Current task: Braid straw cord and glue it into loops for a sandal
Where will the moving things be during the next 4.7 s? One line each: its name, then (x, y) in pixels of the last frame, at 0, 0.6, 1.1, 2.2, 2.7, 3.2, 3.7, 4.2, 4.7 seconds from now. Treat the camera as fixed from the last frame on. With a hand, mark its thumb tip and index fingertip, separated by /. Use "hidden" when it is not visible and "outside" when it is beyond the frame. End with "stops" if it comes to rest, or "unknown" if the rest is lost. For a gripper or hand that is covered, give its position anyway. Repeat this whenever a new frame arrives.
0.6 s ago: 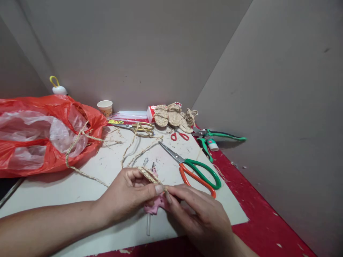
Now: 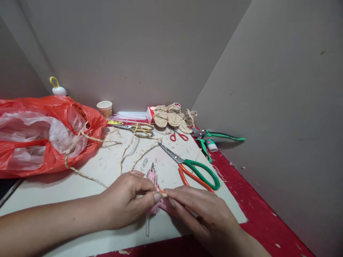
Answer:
braided straw cord: (162, 193) (152, 192) (154, 194) (167, 189) (169, 185) (166, 195) (167, 187) (165, 187) (161, 188)
left hand: (165, 197)/(160, 212) (161, 181)/(156, 205) (160, 177)/(164, 211) (164, 192)/(165, 199) (163, 189)/(164, 201) (165, 189)/(166, 216) (165, 188)/(164, 214) (162, 186)/(161, 192) (163, 186)/(156, 190)
right hand: (171, 202)/(160, 197) (180, 180)/(180, 187) (168, 189)/(163, 189) (197, 182)/(178, 167) (165, 198)/(158, 176) (165, 197)/(159, 183) (163, 195)/(156, 180) (161, 194)/(161, 196) (158, 192)/(158, 199)

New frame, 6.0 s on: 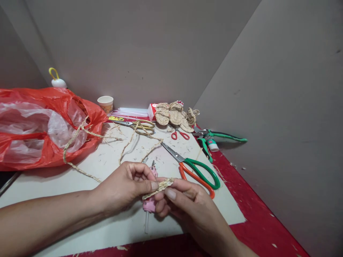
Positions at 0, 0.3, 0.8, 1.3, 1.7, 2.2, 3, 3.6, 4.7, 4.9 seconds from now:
braided straw cord: (160, 188) (160, 188) (160, 190) (166, 181) (170, 180) (168, 184) (166, 188) (165, 189) (164, 181) (159, 179)
left hand: (166, 185)/(157, 188) (165, 184)/(159, 191) (165, 186)/(156, 190) (160, 170)/(155, 184) (165, 180)/(152, 184) (164, 184)/(151, 189) (161, 189)/(152, 189) (166, 187)/(158, 195) (163, 179)/(153, 181) (159, 175)/(150, 178)
right hand: (163, 189)/(155, 197) (163, 186)/(153, 178) (164, 188)/(157, 181) (175, 179)/(171, 177) (179, 179)/(174, 176) (177, 184)/(172, 180) (178, 184)/(173, 181) (171, 188)/(168, 185) (180, 182)/(168, 170) (201, 161)/(189, 154)

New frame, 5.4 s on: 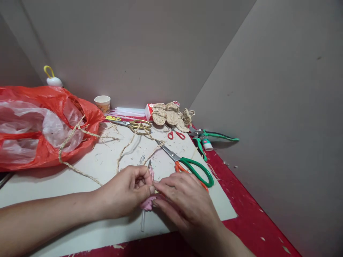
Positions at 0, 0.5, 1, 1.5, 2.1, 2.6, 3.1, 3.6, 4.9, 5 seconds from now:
braided straw cord: (155, 188) (156, 192) (160, 187) (159, 189) (157, 190) (160, 196) (161, 189) (165, 184) (168, 190) (166, 189)
left hand: (167, 187)/(153, 189) (163, 173)/(153, 184) (159, 180)/(156, 186) (158, 192)/(165, 189) (162, 201)/(165, 190) (157, 198)/(163, 201) (162, 185)/(158, 196) (157, 179)/(152, 187) (151, 187)/(166, 180) (151, 189)/(163, 182)
right hand: (157, 198)/(152, 189) (162, 194)/(157, 196) (166, 191)/(164, 195) (164, 191)/(162, 199) (161, 194)/(160, 202) (160, 197)/(156, 206) (164, 196)/(160, 196) (196, 171)/(179, 163) (165, 193)/(174, 212) (165, 193)/(173, 212)

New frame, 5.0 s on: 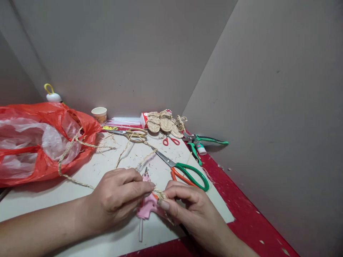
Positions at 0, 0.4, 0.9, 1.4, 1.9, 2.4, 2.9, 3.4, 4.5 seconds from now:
braided straw cord: (160, 195) (160, 193) (160, 192) (158, 191) (149, 166) (124, 145) (136, 143) (125, 161) (121, 166)
left hand: (145, 196)/(156, 188) (146, 196)/(155, 192) (151, 206)/(169, 186) (154, 209)/(165, 182) (143, 182)/(162, 161) (110, 149)/(127, 137) (103, 152)/(104, 167) (110, 136)/(112, 148) (98, 131)/(93, 148)
right hand: (159, 199)/(167, 217) (159, 198)/(161, 212) (161, 193)/(160, 205) (158, 192)/(155, 196) (150, 169)/(146, 177) (132, 133)/(128, 141) (143, 124)/(147, 142) (129, 141)/(137, 156) (125, 148)/(132, 160)

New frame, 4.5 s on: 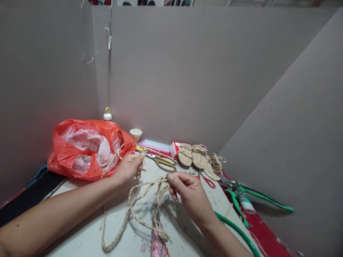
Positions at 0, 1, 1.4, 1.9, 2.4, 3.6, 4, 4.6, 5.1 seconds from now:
braided straw cord: (161, 190) (160, 176) (161, 172) (159, 171) (158, 173) (147, 174) (156, 190) (161, 203) (171, 200)
pink hot glue gun: (159, 244) (159, 244) (159, 244) (159, 244) (159, 244) hidden hidden (180, 195) (194, 190)
left hand: (147, 152)/(138, 165) (160, 166)/(157, 172) (166, 177)/(163, 175) (161, 171)/(157, 174) (159, 170)/(157, 171) (161, 174)/(157, 173) (175, 204)/(170, 209) (178, 234)/(161, 252) (178, 203)/(173, 203)
right hand: (167, 174)/(170, 187) (164, 175)/(159, 181) (167, 174)/(164, 174) stops

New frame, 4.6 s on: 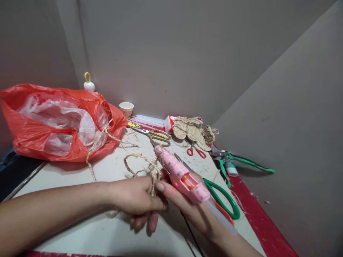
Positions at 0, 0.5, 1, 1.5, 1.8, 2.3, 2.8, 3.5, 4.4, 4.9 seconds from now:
braided straw cord: (154, 181) (165, 176) (164, 174) (154, 159) (153, 155) (152, 155) (152, 153) (152, 151) (150, 148) (149, 144)
pink hot glue gun: (182, 178) (195, 168) (195, 167) (207, 184) (191, 180) (190, 176) (191, 177) (191, 178) stops
left hand: (172, 208)/(155, 228) (174, 181)/(167, 179) (173, 179)/(165, 174) (158, 166)/(154, 153) (156, 162)/(151, 152) (157, 157)/(149, 153) (156, 155)/(150, 153) (156, 154)/(149, 152) (153, 149)/(147, 148) (152, 146)/(145, 145)
right hand: (158, 185)/(162, 184) (172, 169)/(171, 173) (172, 169)/(174, 181) (180, 184)/(174, 176) (170, 179)/(173, 198) (171, 176)/(172, 188) (170, 175)/(177, 196) (170, 177)/(174, 192) (169, 178)/(174, 194) (169, 178)/(169, 189)

